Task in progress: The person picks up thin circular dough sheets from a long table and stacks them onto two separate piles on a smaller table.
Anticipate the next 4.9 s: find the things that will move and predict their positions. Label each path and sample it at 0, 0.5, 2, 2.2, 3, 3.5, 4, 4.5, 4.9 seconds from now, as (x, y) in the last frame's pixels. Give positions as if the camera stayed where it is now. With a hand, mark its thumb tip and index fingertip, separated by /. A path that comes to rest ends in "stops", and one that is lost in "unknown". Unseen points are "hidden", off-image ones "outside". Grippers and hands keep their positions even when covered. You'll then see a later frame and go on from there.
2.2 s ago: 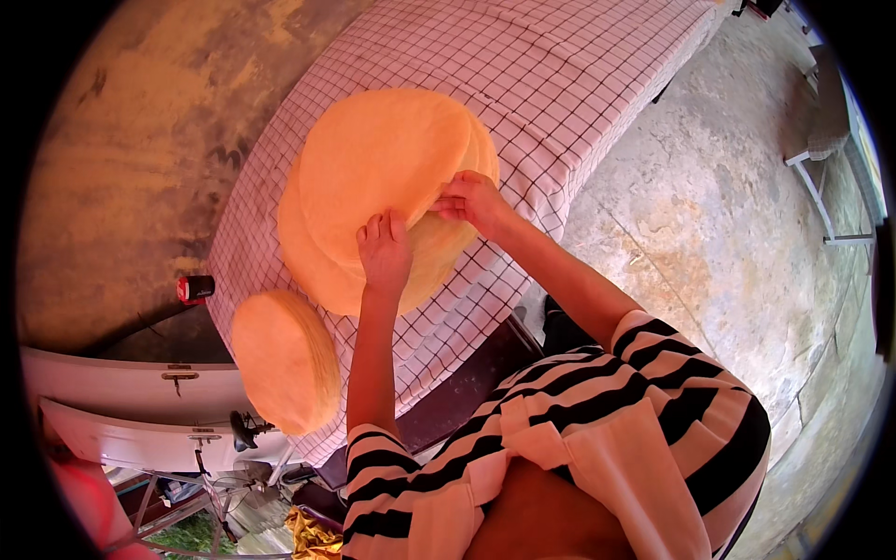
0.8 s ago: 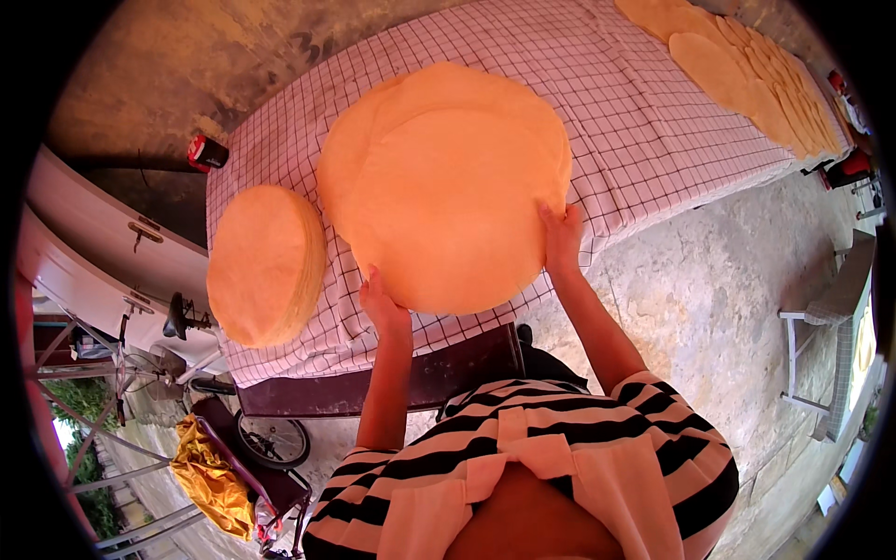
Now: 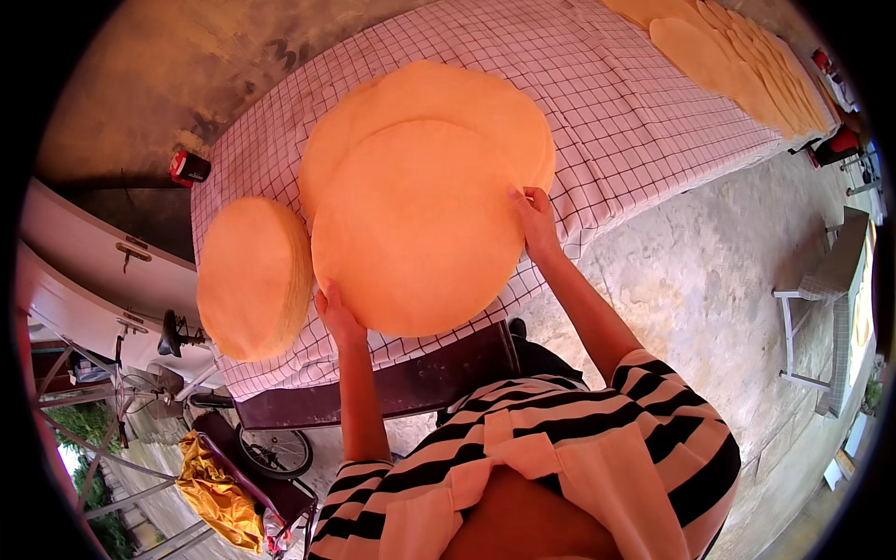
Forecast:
bunch of thin round yellow dough sheets: (417, 227) (384, 240) (243, 281) (243, 281) (240, 274) stops
bunch of thin round yellow dough sheets: hidden hidden (446, 146) (446, 146) (446, 146) (446, 146) (452, 149) (434, 107) (441, 147)
left hand: (338, 280)/(341, 275) (319, 258)/(307, 243) (234, 336)/(237, 336) (219, 341)/(221, 342) (274, 331)/(249, 316) (352, 285)/(334, 264) (477, 209)/(476, 193) (433, 143)/(446, 131) (452, 211)/(456, 194)
right hand: (508, 196)/(513, 199) (501, 178)/(500, 172) (290, 197)/(300, 187) (288, 195)/(300, 182) (304, 215)/(311, 201) (521, 204)/(512, 202) (514, 191)/(508, 189) (531, 193)/(525, 191) (514, 190)/(511, 187)

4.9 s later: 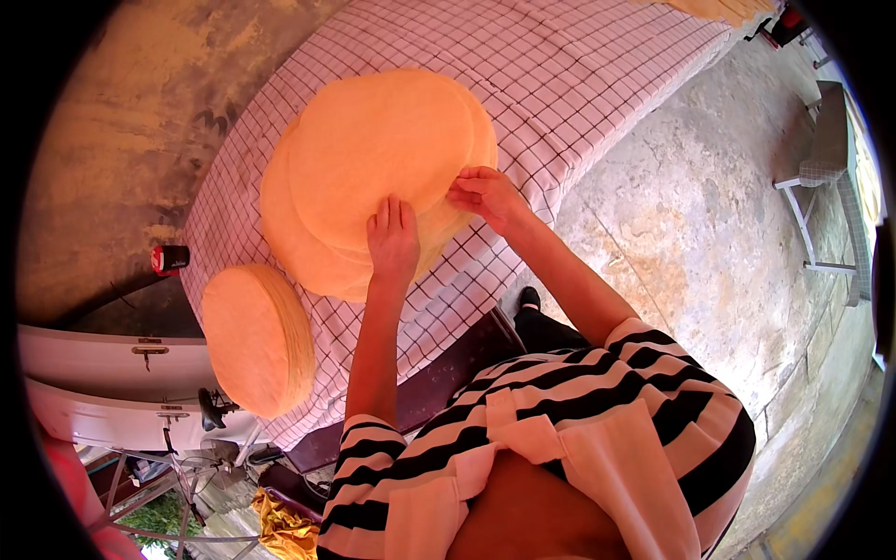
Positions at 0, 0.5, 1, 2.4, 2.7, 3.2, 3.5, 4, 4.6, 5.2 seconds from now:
bunch of thin round yellow dough sheets: (381, 158) (329, 117) (393, 156) (393, 156) (383, 152) (394, 152) (392, 154) (385, 130) (393, 156) (388, 147)
left hand: (408, 220)/(406, 202) (334, 152)/(335, 137) (419, 211)/(422, 200) (414, 221)/(416, 205) (385, 198)/(385, 181) (409, 216)/(411, 199) (411, 226)/(413, 205) (381, 189)/(384, 171) (414, 228)/(415, 210) (384, 218)/(389, 203)
right hand: (460, 177)/(458, 175) (488, 170)/(489, 167) (475, 177)/(476, 178) (467, 185)/(465, 188) (473, 171)/(468, 175) (480, 183)/(477, 185) (464, 186)/(459, 185) (494, 180)/(493, 177) (476, 180)/(471, 182) (479, 178)/(478, 179)

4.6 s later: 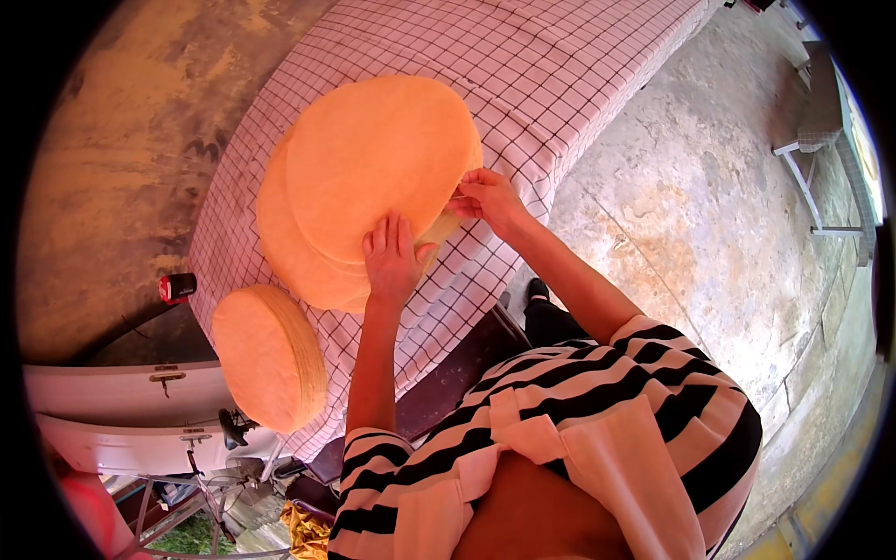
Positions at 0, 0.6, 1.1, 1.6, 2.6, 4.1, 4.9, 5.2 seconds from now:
bunch of thin round yellow dough sheets: (379, 165) (374, 157) (372, 161) (373, 144) (327, 145) (371, 156) (387, 230) (389, 233)
left hand: (406, 235)/(404, 218) (375, 228)/(379, 213) (388, 232)/(382, 214) (370, 218)/(372, 206) (304, 191)/(300, 170) (364, 220)/(362, 203) (335, 327)/(327, 312) (331, 294)/(336, 293)
right hand: (462, 181)/(457, 183) (466, 178)/(465, 179) (436, 187)/(431, 182) (479, 180)/(476, 181) (477, 175)/(474, 178) (459, 171)/(446, 184) (467, 183)/(477, 179) (475, 182)/(481, 175)

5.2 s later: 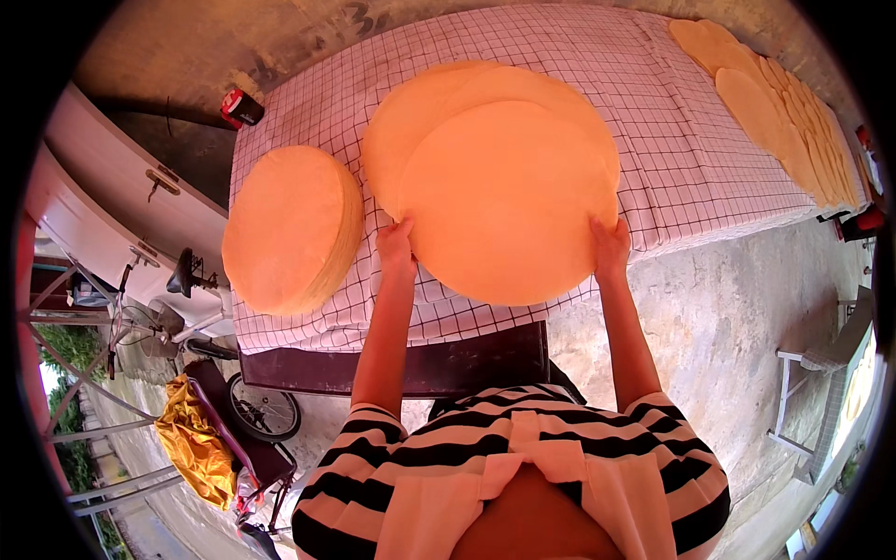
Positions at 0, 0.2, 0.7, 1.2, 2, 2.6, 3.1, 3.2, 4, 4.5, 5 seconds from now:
bunch of thin round yellow dough sheets: (507, 203) (513, 229) (523, 223) (282, 212) (290, 228) (283, 228) stops
bunch of thin round yellow dough sheets: hidden (507, 134) (507, 134) (507, 134) (507, 134) (507, 134) (507, 134) (507, 134) (535, 153) (546, 133) (539, 154)
left hand: (409, 215)/(409, 219) (418, 230)/(420, 239) (440, 222)/(435, 226) (217, 243)/(215, 237) (253, 285)/(247, 285) (255, 291)/(244, 285) (376, 274)/(375, 262) (446, 256)/(449, 247) (554, 217)/(553, 204) (536, 195)/(547, 188) (526, 218)/(533, 209)
right hand: (595, 216)/(598, 215) (605, 254)/(608, 250) (619, 241)/(628, 235) (336, 122)/(350, 90) (342, 162)/(353, 151) (338, 188)/(353, 165) (573, 226)/(571, 225) (574, 227)/(571, 227) (577, 218)/(580, 215) (585, 228)/(584, 224) (580, 222)/(580, 224)

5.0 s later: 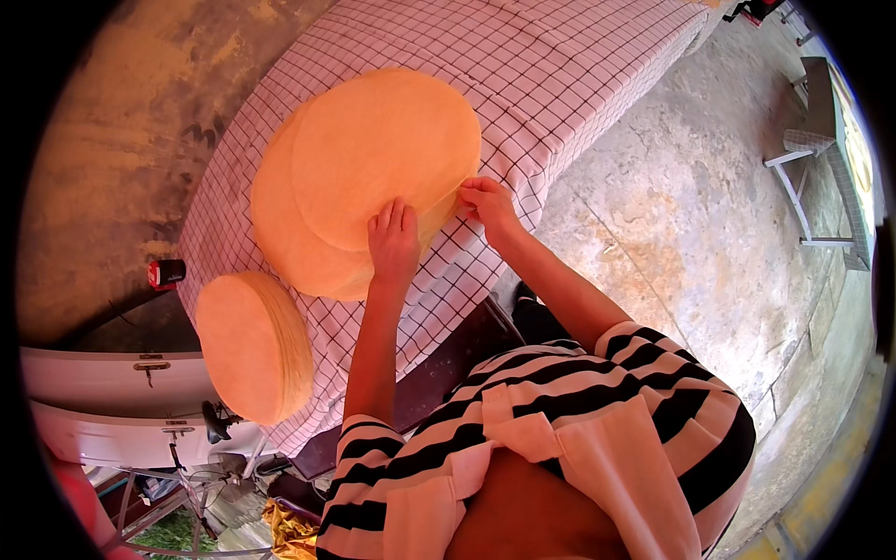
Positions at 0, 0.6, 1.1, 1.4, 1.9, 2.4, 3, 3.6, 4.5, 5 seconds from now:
bunch of thin round yellow dough sheets: (385, 157) (384, 158) (366, 140) (381, 156) (382, 159) (378, 153) (327, 190) (310, 199) (272, 174) (325, 187)
left hand: (409, 221)/(409, 210) (412, 220)/(411, 207) (368, 200)/(376, 184) (380, 222)/(380, 214) (385, 232)/(388, 216) (383, 217)/(385, 200) (306, 285)/(304, 271) (321, 261)/(320, 242) (265, 230)/(259, 215) (369, 219)/(367, 206)
right hand: (462, 189)/(465, 189) (451, 177)/(452, 181) (473, 181)/(472, 183) (462, 192)/(466, 197) (449, 185)/(445, 190) (450, 173)/(443, 179) (425, 185)/(422, 191) (411, 185)/(410, 189) (392, 158)/(395, 155) (409, 168)/(412, 168)

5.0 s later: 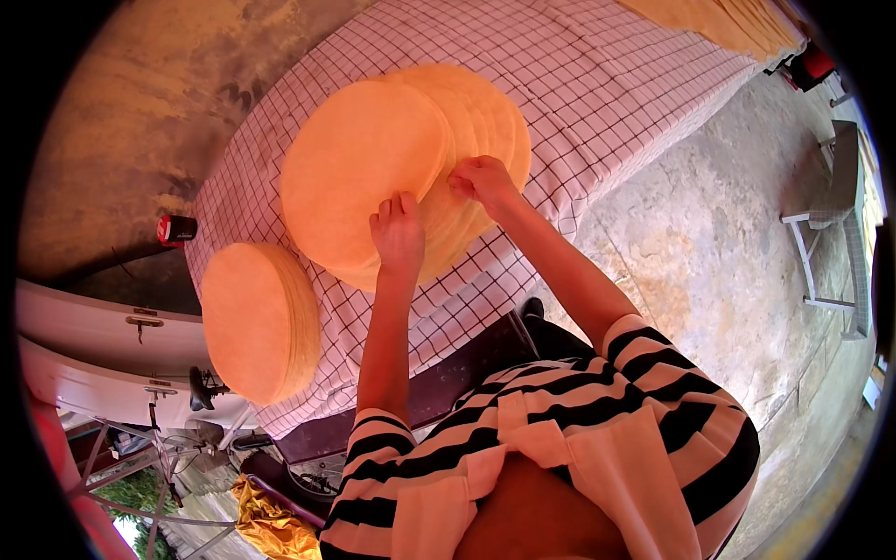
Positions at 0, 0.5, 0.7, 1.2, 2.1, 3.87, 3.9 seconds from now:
bunch of thin round yellow dough sheets: (363, 172) (362, 173) (358, 172) (365, 181) (351, 130) (382, 163) (382, 164)
left hand: (406, 212)/(407, 199) (413, 214)/(405, 197) (393, 208)/(384, 193) (397, 233)/(399, 216) (378, 166)/(385, 144) (414, 216)/(416, 198) (414, 216)/(416, 198)
right hand: (456, 168)/(458, 170) (430, 169)/(436, 167) (433, 166)/(437, 162) (454, 173)/(457, 179) (486, 145)/(483, 151) (471, 160)/(479, 159) (471, 161)/(479, 159)

